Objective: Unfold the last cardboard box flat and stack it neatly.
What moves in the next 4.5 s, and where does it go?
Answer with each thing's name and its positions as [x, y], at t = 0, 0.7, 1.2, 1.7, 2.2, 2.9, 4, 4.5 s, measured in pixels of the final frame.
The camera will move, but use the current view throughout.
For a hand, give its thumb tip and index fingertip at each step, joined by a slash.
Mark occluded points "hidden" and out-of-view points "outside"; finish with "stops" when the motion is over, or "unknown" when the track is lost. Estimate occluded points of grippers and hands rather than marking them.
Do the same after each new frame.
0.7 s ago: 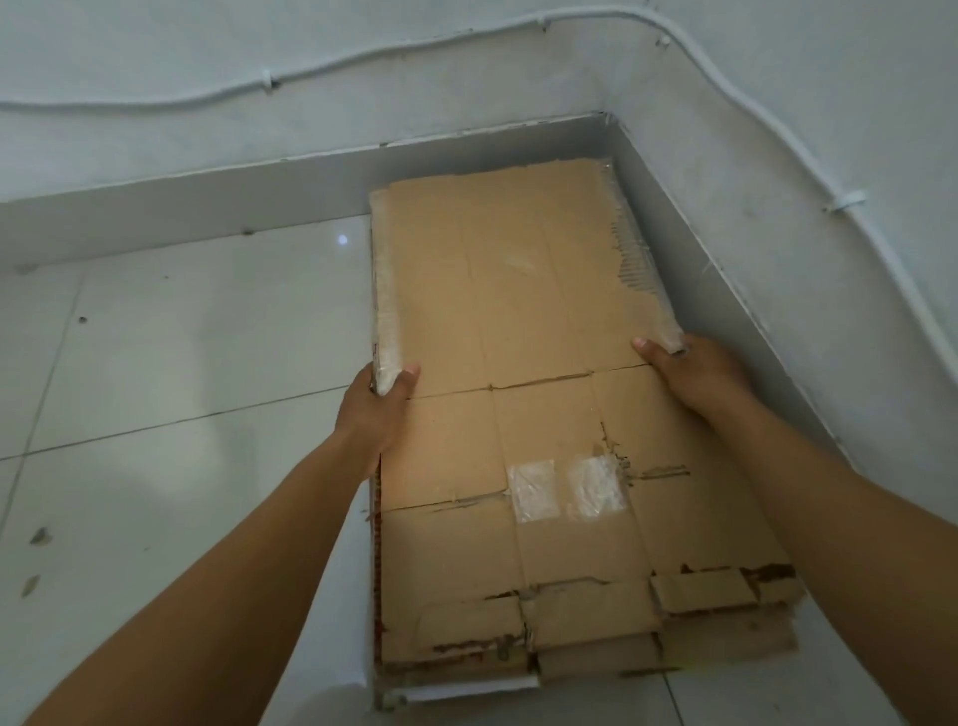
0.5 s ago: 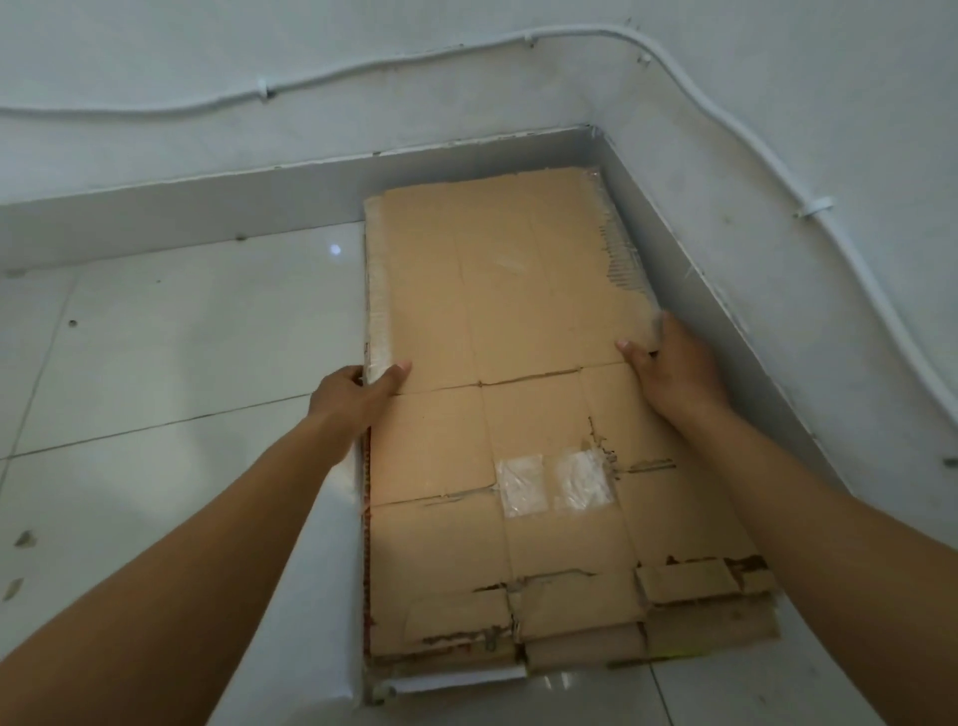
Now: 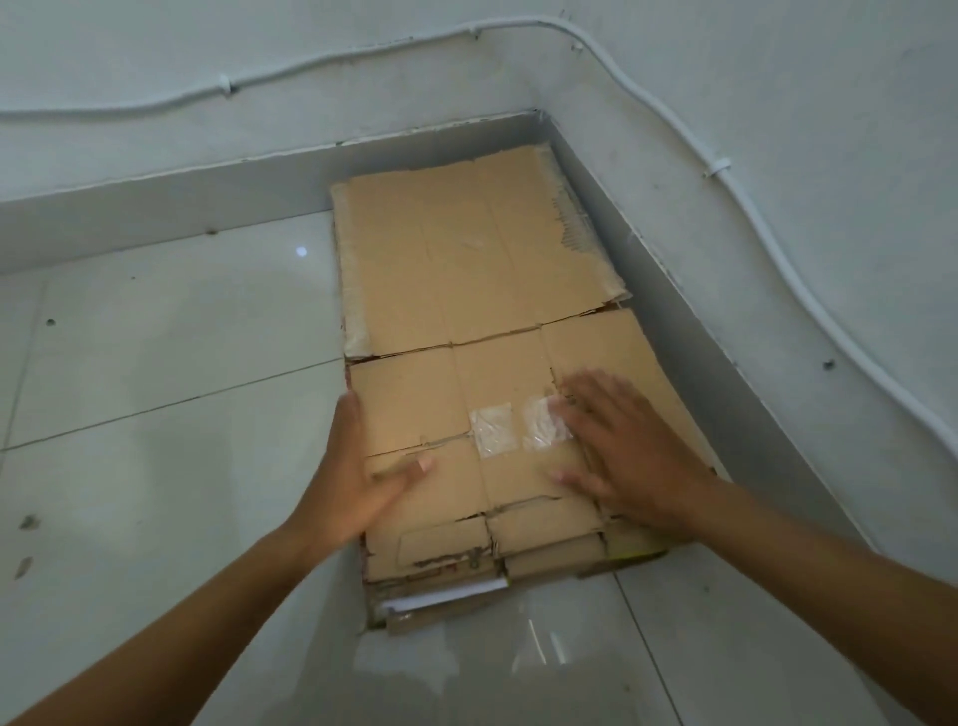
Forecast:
stack of flattened cardboard boxes: [501, 359] [509, 359] [522, 340] [517, 334] [515, 336] [517, 329] stops
left hand: [436, 459]/[375, 376] [453, 631]/[392, 457] [494, 581]/[424, 428] [404, 419]/[386, 403] [401, 411]/[366, 396] [494, 567]/[432, 445] [371, 308]/[364, 299] [381, 322]/[337, 316]
right hand: [548, 466]/[548, 395] [599, 598]/[576, 461] [603, 542]/[591, 408] [561, 468]/[562, 378] [540, 482]/[545, 391] [623, 506]/[587, 397] [577, 380]/[584, 330] [566, 395]/[588, 335]

